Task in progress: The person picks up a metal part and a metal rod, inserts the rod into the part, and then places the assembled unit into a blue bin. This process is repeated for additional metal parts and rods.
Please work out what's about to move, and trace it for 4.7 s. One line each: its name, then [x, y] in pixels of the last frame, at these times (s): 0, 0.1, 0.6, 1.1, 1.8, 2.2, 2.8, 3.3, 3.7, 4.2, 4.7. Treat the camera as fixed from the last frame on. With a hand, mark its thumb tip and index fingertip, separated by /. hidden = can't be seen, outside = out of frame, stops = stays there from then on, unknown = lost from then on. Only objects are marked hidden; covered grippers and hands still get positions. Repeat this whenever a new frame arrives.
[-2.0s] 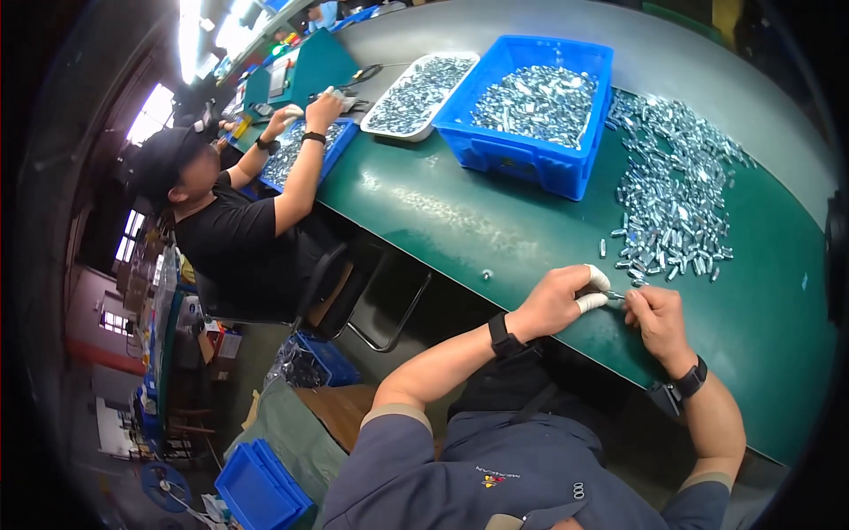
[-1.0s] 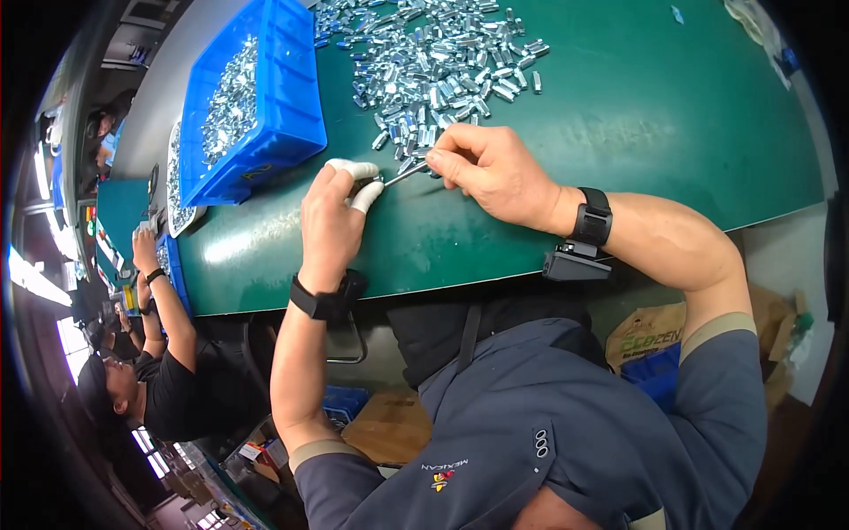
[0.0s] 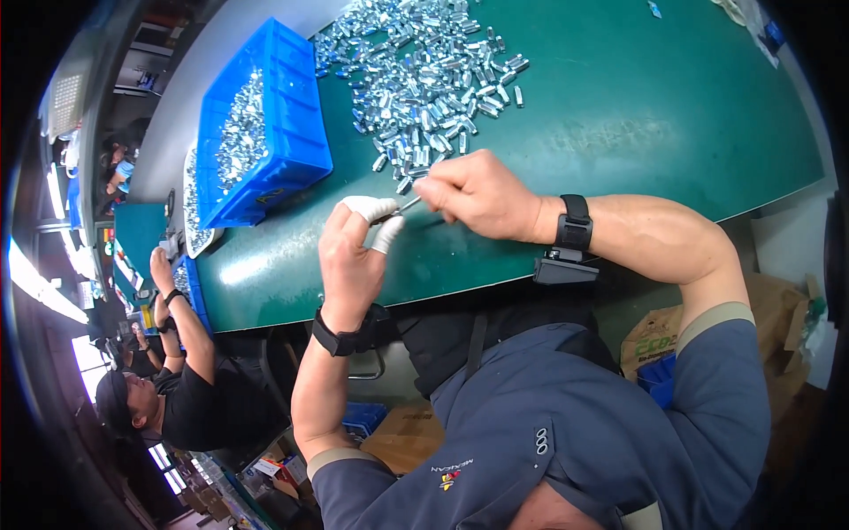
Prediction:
thin metal rod: [410, 204] [408, 178] [404, 165] [404, 173] [419, 170] [415, 146] [413, 163] [410, 168] [412, 178] [417, 144] [414, 147]
small silver metal sleeve: [395, 212] [343, 195] hidden hidden hidden hidden hidden hidden hidden hidden hidden
small silver metal sleeve: hidden hidden [375, 167] [380, 185] [404, 183] [340, 171] hidden hidden hidden hidden hidden
small silver metal sleeve: hidden hidden hidden hidden hidden hidden [390, 181] [382, 188] [392, 188] [299, 167] hidden
left hand: [396, 218]/[386, 206] [345, 202]/[333, 190] [374, 177]/[370, 164] [376, 193]/[370, 183] [404, 197]/[396, 184] [334, 181]/[324, 164] [387, 194]/[384, 175] [374, 195]/[365, 180] [383, 198]/[374, 184] [293, 181]/[279, 169] [383, 172]/[376, 152]
right hand: [422, 185]/[441, 206] [426, 164]/[441, 193] [427, 148]/[436, 175] [427, 156]/[437, 172] [426, 155]/[434, 178] [433, 130]/[440, 164] [429, 139]/[436, 168] [424, 145]/[434, 172] [416, 162]/[434, 193] [429, 129]/[434, 167] [434, 124]/[440, 161]

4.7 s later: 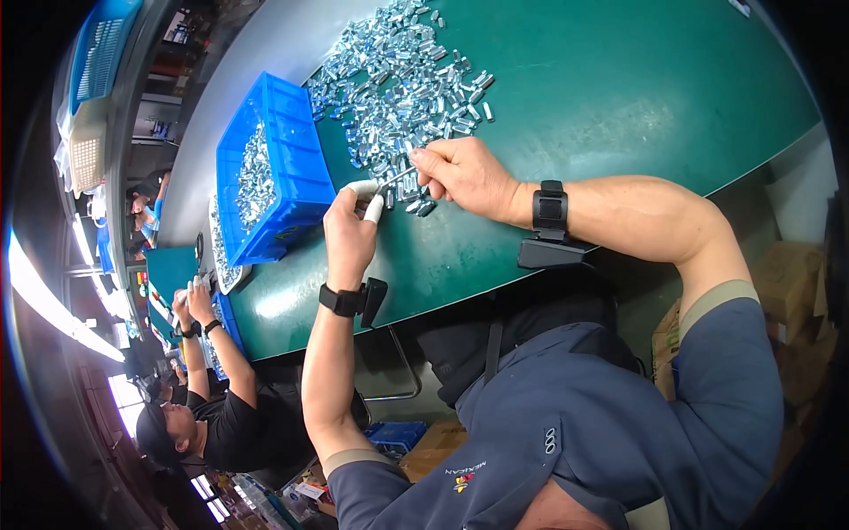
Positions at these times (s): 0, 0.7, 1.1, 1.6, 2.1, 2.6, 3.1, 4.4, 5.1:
thin metal rod: [399, 175] [398, 212] [396, 202] [423, 208] [438, 189] [438, 190] hidden [404, 197] [425, 198]
small silver metal sleeve: [382, 191] [366, 215] [383, 214] [414, 208] [425, 202] [422, 203] [427, 208] [388, 209] [415, 207]
left hand: [383, 200]/[374, 183] [372, 221]/[369, 210] [371, 221]/[370, 209] [406, 214]/[403, 208] [418, 209]/[414, 206] [419, 211]/[414, 209] [425, 218]/[422, 212] [391, 218]/[381, 211] [416, 218]/[407, 215]
right hand: [413, 153]/[425, 184] [404, 194]/[427, 211] [405, 186]/[419, 203] [417, 193]/[439, 212] [430, 182]/[443, 191] [436, 184]/[446, 188] [451, 184]/[474, 197] [418, 178]/[427, 188] [422, 182]/[437, 196]

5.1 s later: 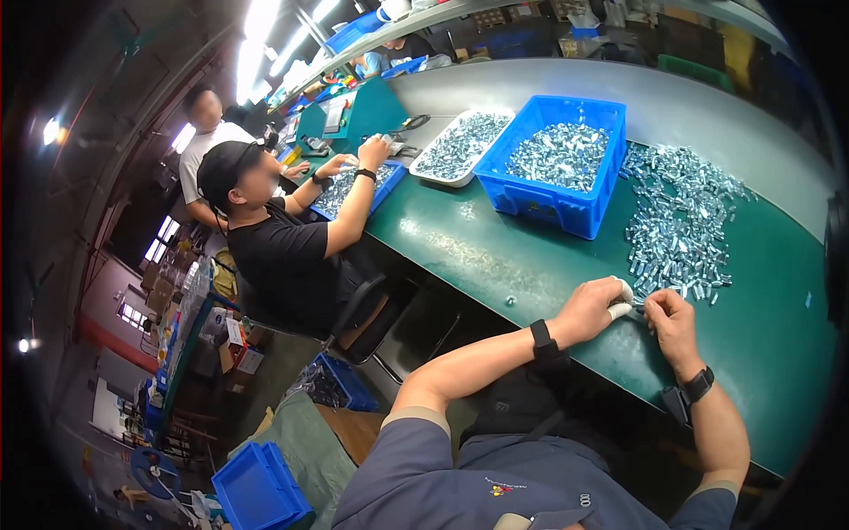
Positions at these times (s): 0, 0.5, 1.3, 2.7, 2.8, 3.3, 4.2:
thin metal rod: [642, 303] [649, 310] [662, 298] [653, 286] [652, 287] [656, 307] [659, 316]
small silver metal sleeve: hidden hidden [634, 268] [579, 290] stops
left hand: [628, 308]/[626, 300] [593, 235]/[590, 226] [626, 288]/[627, 275] [576, 294]/[572, 287] stops
right hand: [652, 294]/[647, 310] [664, 290]/[659, 308] [698, 278]/[687, 291] [674, 282]/[669, 294] [673, 282]/[669, 294] [670, 294]/[671, 299] [668, 300]/[664, 314]

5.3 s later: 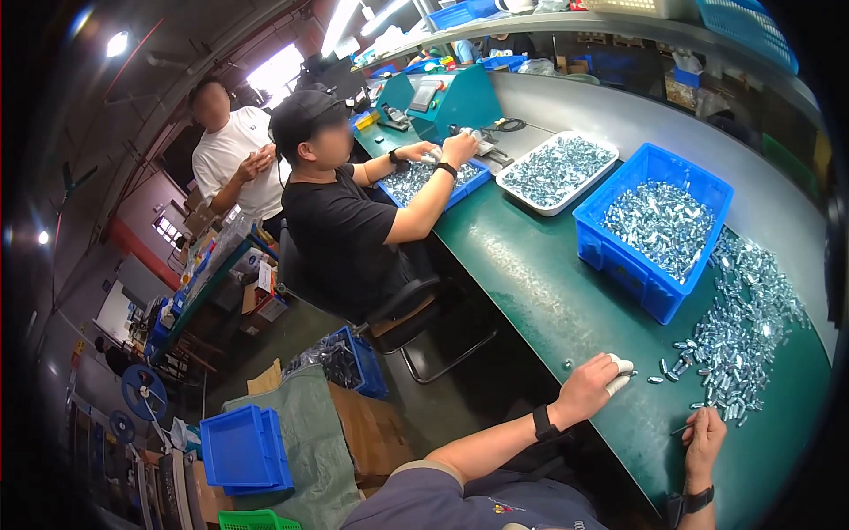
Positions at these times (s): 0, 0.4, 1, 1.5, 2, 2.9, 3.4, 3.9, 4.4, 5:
right hand: [704, 407]/[691, 426] [707, 408]/[694, 431] [708, 493]/[640, 512] unknown

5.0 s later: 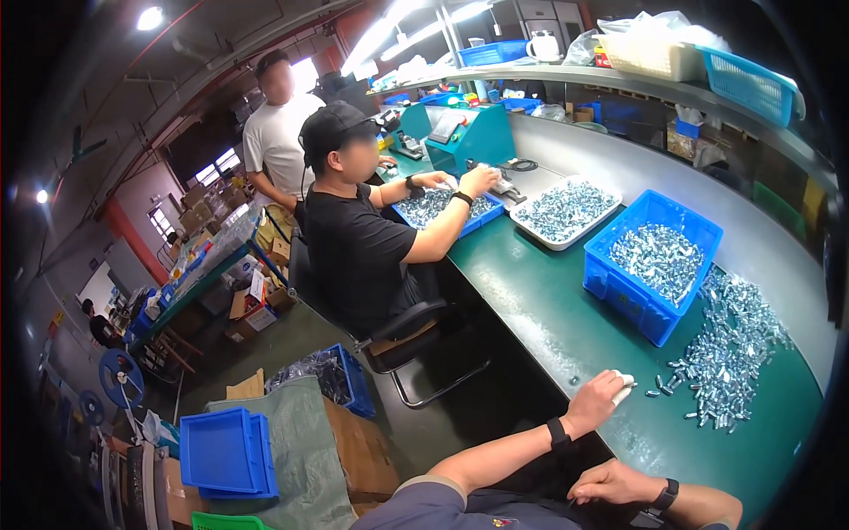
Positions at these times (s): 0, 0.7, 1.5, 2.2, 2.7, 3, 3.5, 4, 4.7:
right hand: [578, 490]/[569, 496] [574, 525]/[576, 523] [574, 526]/[579, 522] [572, 511]/[571, 513] [576, 499]/[573, 505] [575, 500]/[573, 505] [594, 498]/[587, 509] [612, 519]/outside [593, 497]/[594, 495]

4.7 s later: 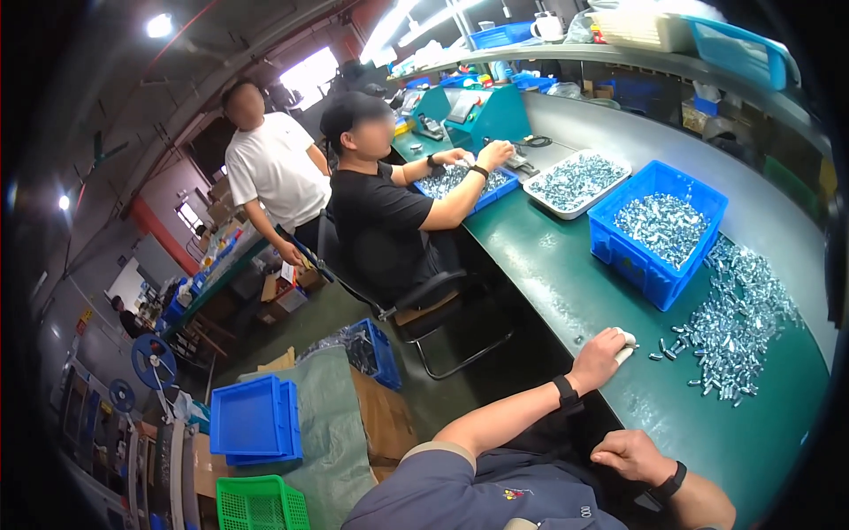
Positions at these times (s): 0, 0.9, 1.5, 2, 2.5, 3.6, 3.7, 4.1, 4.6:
thin metal rod: hidden hidden hidden hidden hidden [739, 361] [739, 365] [658, 367] [656, 369]
small silver metal sleeve: [634, 346] [632, 345] [631, 345] [631, 346] [632, 343] [615, 311] [615, 317] [630, 347] [635, 366]
right hand: [595, 457]/[597, 455] [588, 465]/[593, 462] [588, 467]/[592, 463] [588, 467]/[593, 464] [596, 455]/[602, 456] [761, 336]/[749, 349] [759, 342]/[746, 356] [677, 371]/[665, 368] [670, 377]/[659, 371]

